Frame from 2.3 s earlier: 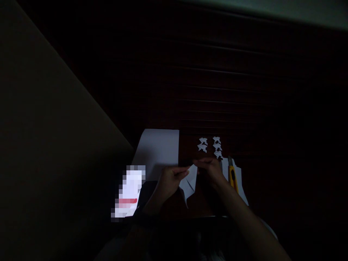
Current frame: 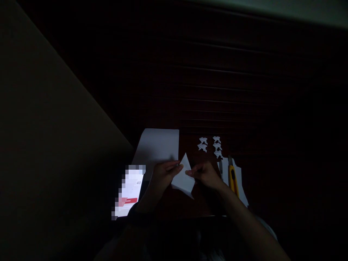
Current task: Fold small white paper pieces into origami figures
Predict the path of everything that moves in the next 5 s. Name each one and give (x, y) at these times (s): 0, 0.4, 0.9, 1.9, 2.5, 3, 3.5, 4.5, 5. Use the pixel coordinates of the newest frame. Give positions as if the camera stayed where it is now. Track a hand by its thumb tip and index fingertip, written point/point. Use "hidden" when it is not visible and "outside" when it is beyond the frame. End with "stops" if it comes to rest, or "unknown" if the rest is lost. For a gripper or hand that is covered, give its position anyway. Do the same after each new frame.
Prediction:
small creased white origami paper: (184, 177) (180, 190) (182, 183) (183, 184) (178, 179) (184, 182) (196, 189) stops
left hand: (183, 166)/(183, 162) (182, 165)/(182, 170) (179, 163)/(180, 165) (186, 167)/(182, 172) (178, 163)/(177, 167) (182, 166)/(180, 169) (187, 180)/(188, 187) (191, 181)/(192, 185) (186, 181)/(188, 184)
right hand: (187, 173)/(191, 179) (184, 184)/(188, 189) (187, 177)/(189, 183) (188, 173)/(186, 175) (190, 176)/(187, 179) (188, 176)/(185, 175) (194, 180)/(190, 183) (194, 180)/(195, 183) (199, 180)/(201, 182)

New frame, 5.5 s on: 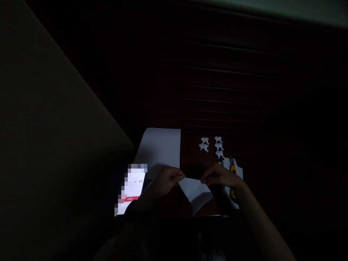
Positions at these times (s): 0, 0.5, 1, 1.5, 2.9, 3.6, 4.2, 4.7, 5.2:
small creased white origami paper: (196, 192) (196, 193) (193, 192) (196, 185) (188, 179) (188, 181) (186, 185) (185, 189) (187, 183)
left hand: (184, 176)/(186, 181) (184, 178)/(185, 183) (184, 178)/(185, 182) (184, 171)/(187, 171) (186, 171)/(188, 171) (185, 173)/(186, 172) (185, 174)/(188, 170) (191, 179)/(192, 177) (190, 175)/(189, 174)
right hand: (204, 183)/(202, 184) (206, 184)/(203, 185) (209, 185)/(202, 184) (200, 184)/(191, 174) (199, 170)/(194, 165) (202, 172)/(197, 168) (206, 171)/(200, 169) (202, 174)/(197, 173) (197, 168)/(195, 168)

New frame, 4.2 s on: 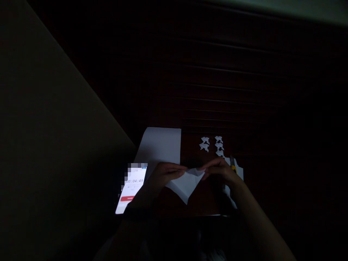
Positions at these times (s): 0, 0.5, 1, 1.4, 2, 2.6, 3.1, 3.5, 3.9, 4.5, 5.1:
small creased white origami paper: (185, 184) (185, 188) (187, 182) (188, 181) (188, 178) (191, 175) (191, 179) (197, 175) (194, 176) (193, 180) (194, 181)
left hand: (185, 174)/(188, 169) (191, 179)/(192, 177) (190, 175)/(189, 174) (191, 174)/(190, 174) (191, 170)/(189, 175) (188, 168)/(189, 174) (190, 169)/(192, 173) (189, 171)/(191, 174) (190, 168)/(191, 169) (193, 171)/(192, 176) (193, 172)/(192, 175)
right hand: (206, 170)/(200, 169) (202, 173)/(197, 173) (197, 168)/(195, 167) (198, 163)/(198, 167) (196, 164)/(197, 169) (195, 164)/(196, 167) (195, 164)/(194, 166) (202, 159)/(203, 163) (198, 161)/(198, 165) (195, 165)/(195, 165) unknown

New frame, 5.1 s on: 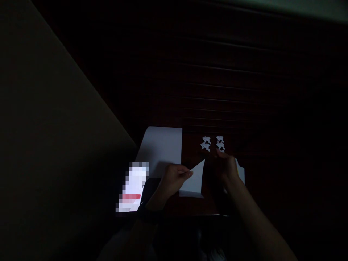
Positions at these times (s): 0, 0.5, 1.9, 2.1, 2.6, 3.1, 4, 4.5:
small creased white origami paper: (194, 181) (189, 164) (195, 174) (193, 161) (188, 156) (190, 182) (190, 171) (190, 178)
left hand: (193, 172)/(193, 176) (185, 161)/(186, 156) (182, 162)/(184, 157) (187, 164)/(188, 160) (184, 160)/(184, 160) (188, 170)/(189, 163) (186, 166)/(186, 165) (189, 169)/(189, 170)

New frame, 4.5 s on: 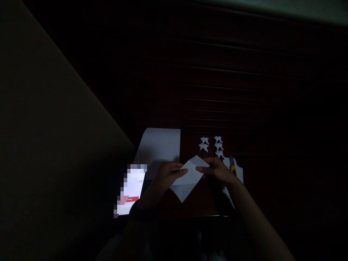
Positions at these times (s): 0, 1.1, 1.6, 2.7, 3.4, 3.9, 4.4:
left hand: (188, 170)/(188, 170) (186, 169)/(186, 169) (184, 168)/(185, 168) (184, 172)/(189, 167) (189, 179)/(191, 164) (188, 168)/(187, 176) (188, 167)/(186, 176)
right hand: (199, 169)/(196, 169) (198, 167)/(195, 167) (199, 169)/(194, 166) (204, 173)/(199, 172) (199, 172)/(195, 173) (195, 168)/(193, 158) (196, 168)/(198, 169)

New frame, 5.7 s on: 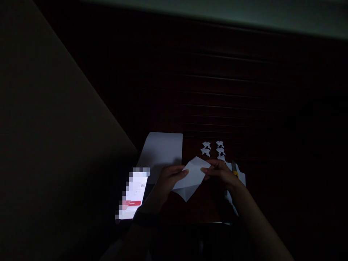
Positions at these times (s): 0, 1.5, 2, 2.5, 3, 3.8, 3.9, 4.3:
small creased white origami paper: (191, 178) (184, 160) (177, 154) (194, 171) (198, 172) (195, 167) (196, 164) (197, 164)
left hand: (189, 171)/(190, 170) (188, 172)/(184, 188) (183, 164)/(185, 168) (192, 172)/(193, 178) (193, 173)/(197, 174) (193, 170)/(196, 171) (192, 170)/(194, 169) (190, 168)/(192, 165)
right hand: (204, 170)/(201, 166) (205, 164)/(200, 161) (196, 173)/(191, 166) (199, 176)/(195, 172) (198, 185)/(193, 178) (198, 170)/(196, 172) (198, 169)/(197, 171) (198, 167)/(196, 167)

